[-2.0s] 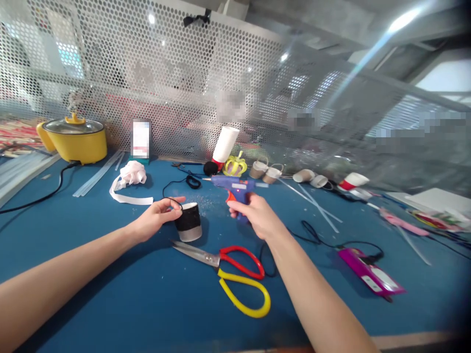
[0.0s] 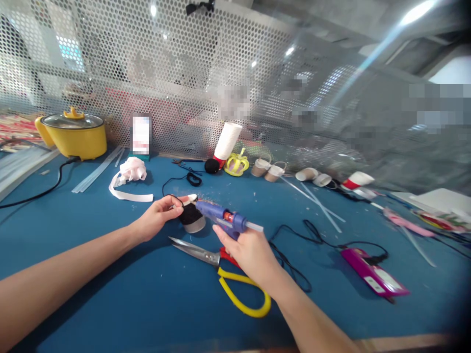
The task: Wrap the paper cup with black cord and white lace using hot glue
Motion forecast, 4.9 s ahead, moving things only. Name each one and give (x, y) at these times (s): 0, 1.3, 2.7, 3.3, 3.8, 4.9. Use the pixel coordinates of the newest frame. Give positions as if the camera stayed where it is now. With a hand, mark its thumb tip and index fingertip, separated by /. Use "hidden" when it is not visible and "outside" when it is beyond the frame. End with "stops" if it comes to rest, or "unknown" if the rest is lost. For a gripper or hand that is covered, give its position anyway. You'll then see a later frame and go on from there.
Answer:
paper cup wrapped in black cord: (191, 215) (193, 215) (192, 216) (192, 216) (192, 215) (191, 226)
blue hot glue gun: (222, 218) (229, 212) (227, 218) (227, 219) (229, 210) (218, 202)
left hand: (184, 208)/(180, 210) (184, 209)/(179, 212) (185, 210)/(179, 213) (184, 210)/(179, 213) (183, 210)/(179, 212) (188, 222)/(184, 224)
right hand: (217, 224)/(218, 229) (219, 220)/(228, 238) (218, 225)/(224, 238) (216, 227)/(222, 240) (219, 218)/(229, 235) (203, 191)/(207, 195)

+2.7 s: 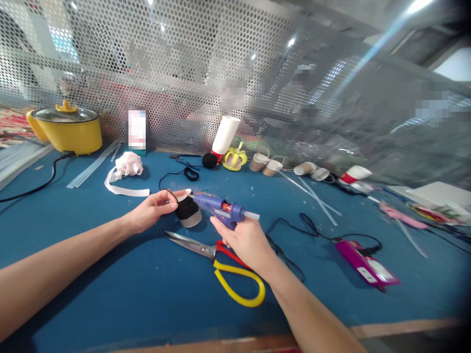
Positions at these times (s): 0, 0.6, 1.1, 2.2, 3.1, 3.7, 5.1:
paper cup wrapped in black cord: (188, 209) (187, 210) (188, 209) (186, 219) (187, 220) (187, 221) (186, 236)
black cord: (161, 182) (161, 183) (162, 182) (161, 182) (206, 198) (208, 203) (211, 207)
blue hot glue gun: (221, 210) (220, 211) (223, 202) (220, 196) stops
left hand: (180, 203)/(175, 206) (180, 203)/(174, 207) (178, 204)/(174, 205) (183, 215)/(180, 217) (180, 205)/(176, 206) (180, 207)/(177, 210) (173, 211)/(172, 214)
right hand: (213, 218)/(220, 231) (212, 220)/(218, 232) (214, 211)/(224, 228) (199, 184)/(203, 189) (215, 189)/(217, 197) (218, 195)/(219, 204) (208, 204)/(212, 207)

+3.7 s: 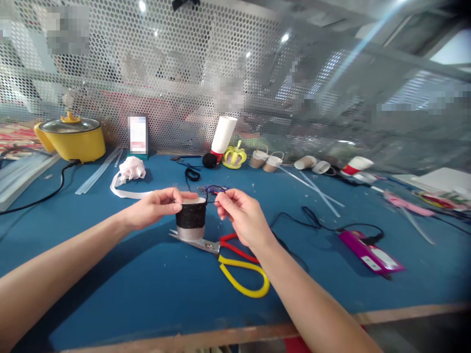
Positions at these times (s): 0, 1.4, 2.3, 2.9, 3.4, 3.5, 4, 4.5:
paper cup wrapped in black cord: (191, 219) (191, 232) (185, 219) (185, 217) (187, 216) (187, 215) (190, 216) (191, 219)
black cord: (210, 201) (212, 204) (203, 206) (205, 193) (188, 184) (198, 192) (199, 193) (188, 192)
left hand: (184, 206)/(180, 208) (177, 209)/(176, 213) (189, 214)/(188, 216) (188, 206)/(183, 208) (189, 209)/(183, 207) (189, 208)/(183, 207) (187, 212)/(182, 213) (189, 214)/(185, 216)
right hand: (218, 193)/(220, 202) (209, 202)/(214, 204) (202, 205)/(205, 208) (215, 172)/(221, 179) (188, 164)/(194, 171) (208, 168)/(213, 176) (215, 195)/(211, 189) (186, 183)/(179, 180)

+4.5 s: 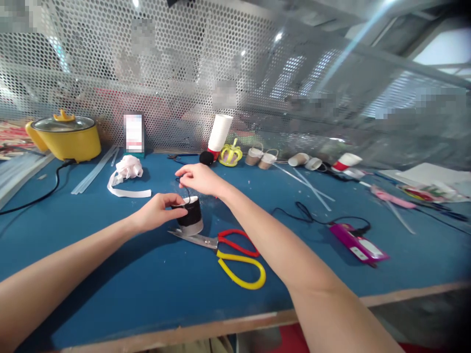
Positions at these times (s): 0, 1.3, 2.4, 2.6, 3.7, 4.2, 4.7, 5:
left hand: (188, 211)/(184, 214) (180, 196)/(175, 200) (166, 185)/(154, 201) (160, 194)/(166, 190) (191, 216)/(188, 207) (184, 212)/(176, 213) (188, 219)/(181, 219) (188, 220)/(184, 207)
right hand: (185, 181)/(178, 178) (190, 208)/(189, 204) (195, 205)/(199, 206) (195, 204)/(200, 205) (189, 211)/(193, 209) (219, 194)/(223, 196) (197, 180)/(187, 194) (181, 166)/(177, 185)

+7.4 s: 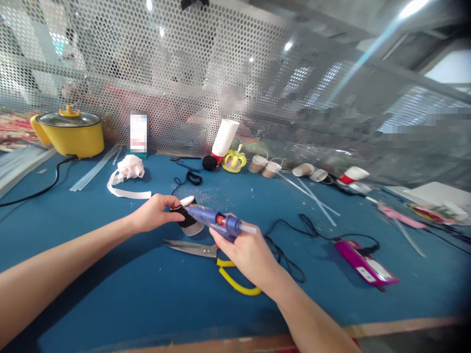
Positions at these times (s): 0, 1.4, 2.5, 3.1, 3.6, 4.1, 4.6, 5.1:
paper cup wrapped in black cord: (189, 217) (189, 217) (189, 218) (188, 217) (189, 217) (192, 220) (187, 222) (192, 226)
black cord: (177, 185) (178, 187) (178, 186) (178, 186) (179, 185) (184, 190) (197, 194) (209, 201)
blue hot glue gun: (217, 221) (228, 212) (223, 217) (226, 207) (226, 190) (221, 191) (214, 194) (214, 194)
left hand: (186, 216)/(180, 217) (182, 217)/(176, 218) (182, 218)/(176, 218) (181, 219)/(176, 218) (182, 222)/(181, 220) (185, 225)/(185, 231) (183, 217)/(188, 203) (185, 222)/(185, 215)
right hand: (214, 228)/(215, 230) (221, 221)/(224, 231) (216, 226)/(218, 235) (220, 218)/(223, 227) (224, 191)/(227, 202) (187, 185)/(190, 209) (207, 184)/(203, 186) (220, 190)/(218, 191)

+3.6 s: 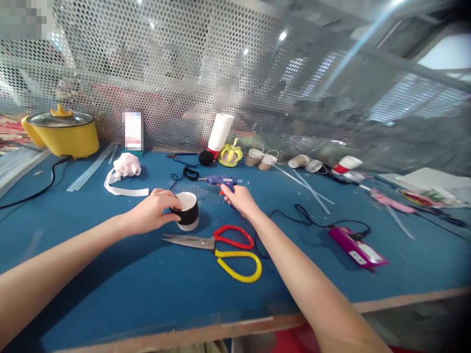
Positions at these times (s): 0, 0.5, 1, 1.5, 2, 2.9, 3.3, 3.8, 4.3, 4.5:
paper cup wrapped in black cord: (186, 211) (190, 213) (185, 216) (189, 219) (191, 221) (188, 222) (184, 220) stops
black cord: (175, 180) (180, 186) (193, 188) (205, 194) (205, 196) (194, 190) stops
blue hot glue gun: (222, 183) (217, 185) (210, 187) (210, 187) (210, 187) (210, 187) (210, 187) (210, 187) (210, 187) (218, 190)
left hand: (179, 216)/(179, 214) (182, 219)/(183, 225) (181, 211)/(185, 198) (182, 216)/(182, 209) (183, 218)/(182, 211) (180, 219)/(180, 214) (184, 217)/(182, 216) (181, 209)/(176, 212) stops
right hand: (220, 185)/(224, 196) (183, 180)/(188, 204) (202, 177)/(199, 180) (216, 183)/(214, 184) (213, 187)/(211, 189) (203, 200)/(197, 194) (188, 218)/(191, 218) (194, 210)/(197, 201) (206, 196)/(208, 197) (220, 195)/(222, 194)

